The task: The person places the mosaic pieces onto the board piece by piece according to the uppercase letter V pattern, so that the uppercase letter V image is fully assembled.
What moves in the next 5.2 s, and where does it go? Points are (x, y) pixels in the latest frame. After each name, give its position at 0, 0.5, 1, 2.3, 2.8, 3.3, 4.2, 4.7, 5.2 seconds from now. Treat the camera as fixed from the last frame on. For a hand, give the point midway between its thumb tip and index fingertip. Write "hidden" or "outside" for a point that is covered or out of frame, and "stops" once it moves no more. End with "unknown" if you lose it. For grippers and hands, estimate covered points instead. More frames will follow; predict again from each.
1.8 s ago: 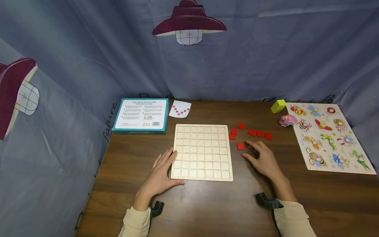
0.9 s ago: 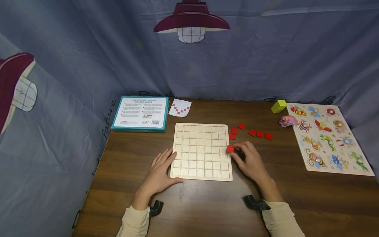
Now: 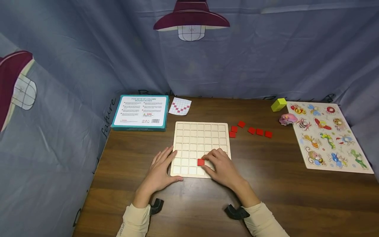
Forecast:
red square mosaic tile: (268, 134) (268, 134) (268, 134) (266, 139) (265, 140) (264, 140) (236, 141) (214, 148) (195, 153)
right hand: (206, 163) (205, 164) (223, 151) (271, 139) (271, 140) (271, 142) (243, 144) (219, 149) (200, 155)

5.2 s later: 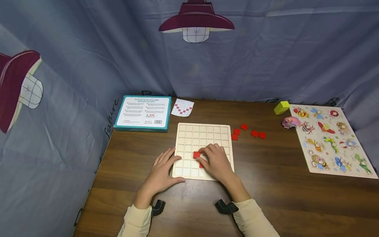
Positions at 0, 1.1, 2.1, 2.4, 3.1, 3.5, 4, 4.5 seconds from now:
red square mosaic tile: (262, 135) (262, 135) (262, 135) (261, 137) (258, 141) (257, 140) (250, 137) (228, 138)
right hand: (202, 156) (200, 155) (266, 133) (264, 137) (265, 142) (264, 143) (257, 140) (235, 141)

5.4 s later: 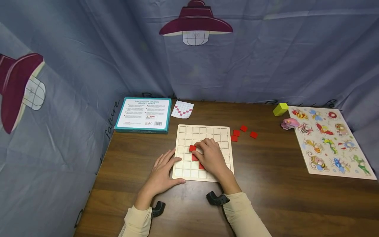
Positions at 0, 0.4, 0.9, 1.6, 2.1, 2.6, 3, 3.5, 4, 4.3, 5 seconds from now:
red square mosaic tile: (253, 135) (253, 135) (253, 135) (253, 135) (253, 135) (251, 137) (252, 137) (253, 137) (248, 137) (232, 138) (185, 142)
right hand: (198, 150) (194, 149) (192, 150) (223, 139) (260, 135) (258, 138) (259, 137) (260, 138) (255, 139) (238, 139) (190, 143)

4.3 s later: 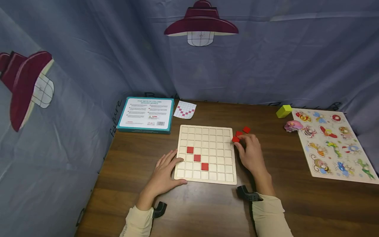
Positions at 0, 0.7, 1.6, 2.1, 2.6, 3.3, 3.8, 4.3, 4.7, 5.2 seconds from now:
red square mosaic tile: (235, 140) (188, 142) (183, 142) stops
red square mosaic tile: (237, 140) (237, 140) (237, 140) (238, 142) (238, 145) (238, 145) (235, 147) (225, 150) (216, 157) (213, 159)
right hand: (241, 141) (192, 143) (187, 143) (219, 137) (243, 145) (245, 146) (242, 148) (231, 153) (221, 159) (218, 161)

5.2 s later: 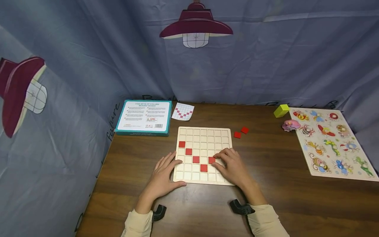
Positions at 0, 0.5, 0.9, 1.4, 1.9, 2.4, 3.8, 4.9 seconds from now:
red square mosaic tile: (237, 135) (237, 135) (237, 135) (237, 135) (237, 135) (238, 140) (231, 145) (219, 153)
right hand: (217, 162) (216, 162) (216, 162) (229, 151) (245, 139) (246, 142) (237, 147) (224, 155)

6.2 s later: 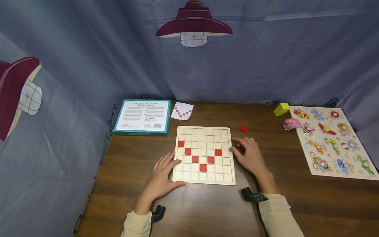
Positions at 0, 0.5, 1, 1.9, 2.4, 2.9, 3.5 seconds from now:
red square mosaic tile: (243, 129) (243, 129) (243, 132) (242, 133) (243, 133) (237, 139) (227, 145)
right hand: (236, 144) (249, 133) (250, 134) (251, 134) (249, 135) (245, 140) (234, 146)

